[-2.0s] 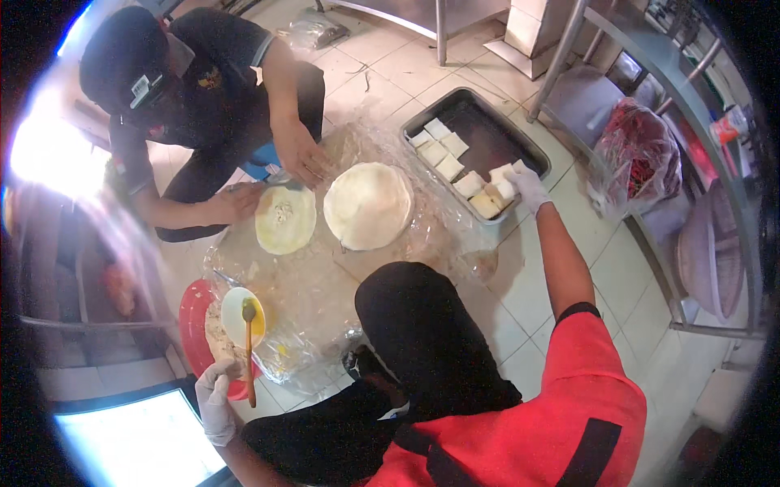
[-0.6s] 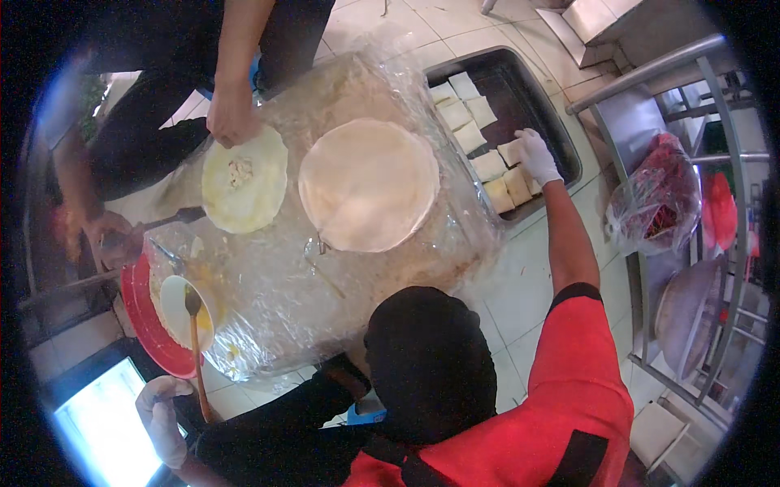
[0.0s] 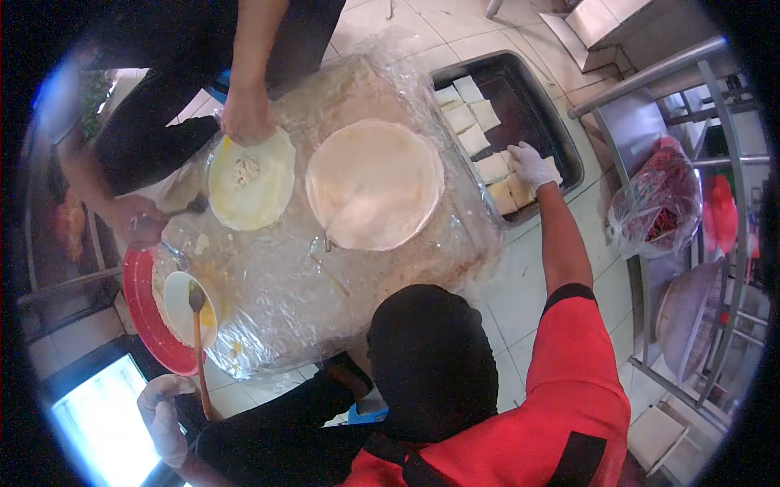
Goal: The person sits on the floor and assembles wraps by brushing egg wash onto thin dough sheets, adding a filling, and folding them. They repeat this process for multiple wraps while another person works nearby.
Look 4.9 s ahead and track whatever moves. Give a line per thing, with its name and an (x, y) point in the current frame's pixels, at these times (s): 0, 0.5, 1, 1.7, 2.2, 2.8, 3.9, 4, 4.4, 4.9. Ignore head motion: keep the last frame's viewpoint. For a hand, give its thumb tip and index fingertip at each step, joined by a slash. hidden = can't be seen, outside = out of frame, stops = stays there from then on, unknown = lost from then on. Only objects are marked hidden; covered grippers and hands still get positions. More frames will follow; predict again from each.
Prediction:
thin round dough sheet: (374, 185) (374, 185) (374, 185) (370, 176) (361, 174) (372, 177) (403, 127) (413, 99) (365, 122) (248, 338)
left hand: (163, 405)/(176, 383) (202, 406)/(207, 386) (258, 416)/(255, 390) (254, 408)/(253, 387) (352, 275)/(346, 246) (379, 262)/(360, 220) (383, 256)/(363, 214) (381, 255)/(363, 215) (333, 259)/(312, 208) (234, 357)/(228, 335)
right hand: (516, 159)/(511, 144) (497, 109)/(491, 100) (367, 218)/(364, 197) (370, 202)/(375, 186) (360, 206)/(360, 191) (359, 185)/(366, 170) (408, 79)/(412, 73) (435, 53)/(433, 50) (333, 80)/(315, 73) (218, 322)/(216, 313)

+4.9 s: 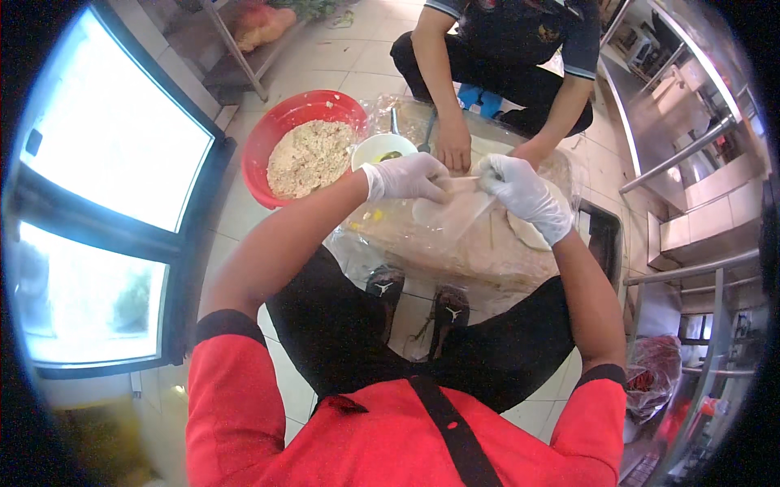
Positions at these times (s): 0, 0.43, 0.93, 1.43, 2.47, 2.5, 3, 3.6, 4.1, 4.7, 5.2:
wooden-handled pastry brush: (389, 157) (389, 157) (389, 157) (389, 157) (416, 167) (417, 170) (473, 142) (474, 186) (497, 189) (481, 198) (483, 198)
thin round dough sheet: (456, 205) (446, 214) (444, 220) stops
left hand: (447, 201)/(441, 192) (417, 233)/(428, 222) (414, 261)/(418, 245) (442, 301)/(438, 286) (435, 283)/(447, 272) (435, 282)/(446, 271) (431, 277)/(445, 265) (425, 284)/(442, 257) (422, 287)/(442, 265) (425, 290)/(434, 277) (426, 290)/(442, 269)
right hand: (483, 177)/(480, 174) (485, 233)/(481, 230) (484, 256)/(474, 232) (444, 218)/(437, 201) (424, 167)/(423, 163) (425, 167)/(424, 164) (494, 129)/(485, 134) (484, 175)/(481, 178) (504, 177)/(504, 183) (489, 189)/(490, 192) (490, 188)/(493, 191)

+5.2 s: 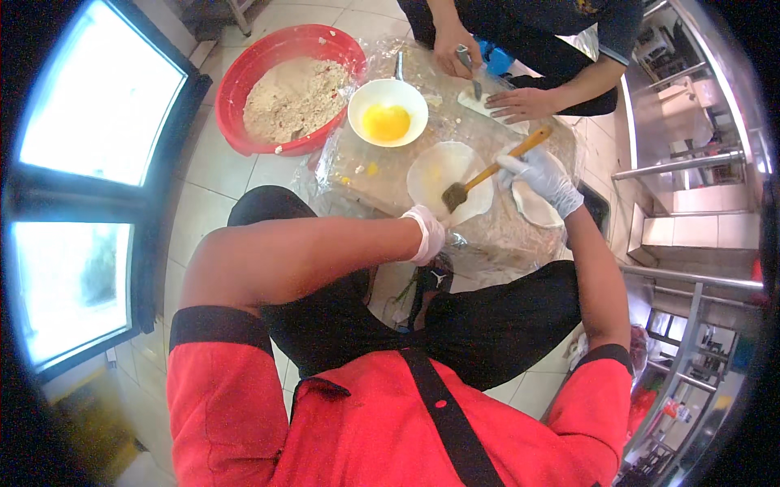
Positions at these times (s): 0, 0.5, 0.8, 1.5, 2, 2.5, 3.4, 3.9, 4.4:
wooden-handled pastry brush: (496, 167) (496, 149) (505, 165) (532, 150) (523, 149) (515, 158) (366, 133) (341, 144) (341, 144)
left hand: (418, 256)/(435, 233) (424, 251)/(432, 233) (419, 249)/(427, 233) (417, 253)/(424, 242) (420, 254)/(433, 234) (419, 257)/(435, 233) (424, 259)/(427, 248) (431, 278)/(433, 266) (323, 35)/(323, 56)
right hand: (505, 157)/(505, 160) (504, 142)/(503, 145) (514, 154)/(512, 160) (529, 144)/(532, 154) (518, 142)/(519, 145) (520, 148)/(519, 157) (380, 132)/(378, 130) (366, 148)/(364, 139) (522, 184)/(518, 180)

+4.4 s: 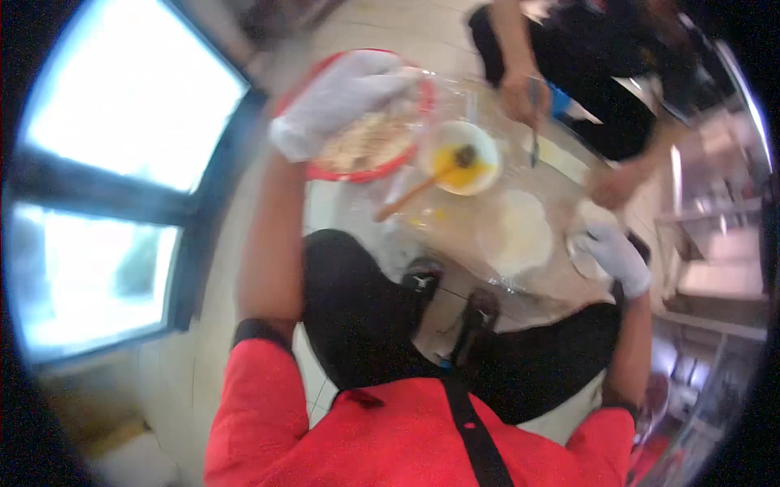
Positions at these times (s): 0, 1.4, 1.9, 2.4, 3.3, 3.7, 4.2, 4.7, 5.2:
thin round dough sheet: (595, 241) (595, 238) (595, 237) (592, 237) (591, 227) (594, 226) (652, 245) (622, 261) (570, 232)
left hand: (420, 83)/(416, 103) (518, 175)/(497, 172) (516, 181)/(492, 176) (518, 183)/(496, 176) (576, 257)/(580, 249) (576, 265)/(588, 242) (577, 266)/(589, 244) (622, 227)/(630, 196) (571, 212)/(558, 199)
right hand: (582, 240)/(579, 235) (566, 234)/(573, 235) (569, 235)/(572, 233) (586, 226)/(591, 231) (595, 219)/(599, 223) (614, 220)/(613, 223) (673, 233)/(671, 232) (654, 222)/(650, 218) (583, 221)/(584, 210)

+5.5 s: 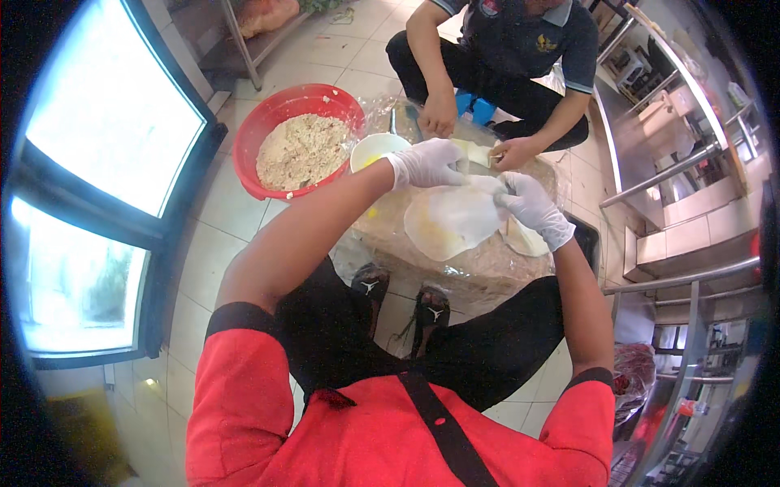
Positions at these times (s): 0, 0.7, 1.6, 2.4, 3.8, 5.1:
thin round dough sheet: (464, 209) (451, 205) (471, 178) (482, 185) (455, 195) (448, 219)
left hand: (466, 182)/(456, 174) (429, 213)/(427, 209) (467, 174)/(466, 154) (461, 171)/(453, 170) (435, 188)/(431, 186) (418, 238)/(442, 219)
right hand: (497, 196)/(501, 196) (468, 221)/(472, 216) (499, 168)/(499, 165) (507, 176)/(506, 178) (482, 204)/(487, 202) (459, 246)/(457, 223)

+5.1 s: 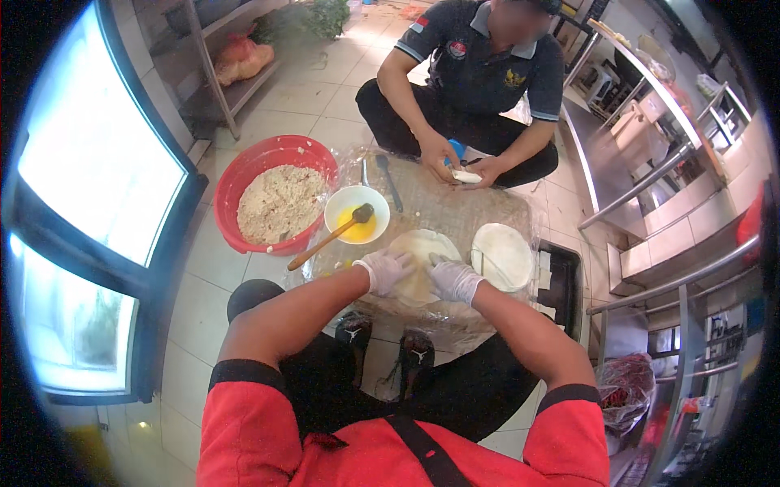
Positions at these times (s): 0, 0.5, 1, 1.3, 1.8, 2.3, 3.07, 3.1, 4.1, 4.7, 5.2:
left hand: (393, 285)/(415, 264) (395, 292)/(409, 258) (394, 284)/(400, 265) (384, 281)/(386, 268) (381, 287)/(387, 272) (381, 305)/(393, 280) (377, 231)/(378, 229) (367, 225)/(367, 224) (245, 199)/(238, 209) (252, 194)/(250, 192) (244, 194)/(238, 203)
right hand: (434, 289)/(431, 266) (432, 284)/(431, 259) (430, 283)/(430, 266) (418, 298)/(414, 292) (424, 297)/(423, 292) (436, 304)/(434, 296) (435, 254)/(431, 246) (434, 248)/(431, 240) (381, 211)/(386, 211) (427, 187)/(412, 190) (407, 235)/(408, 239)

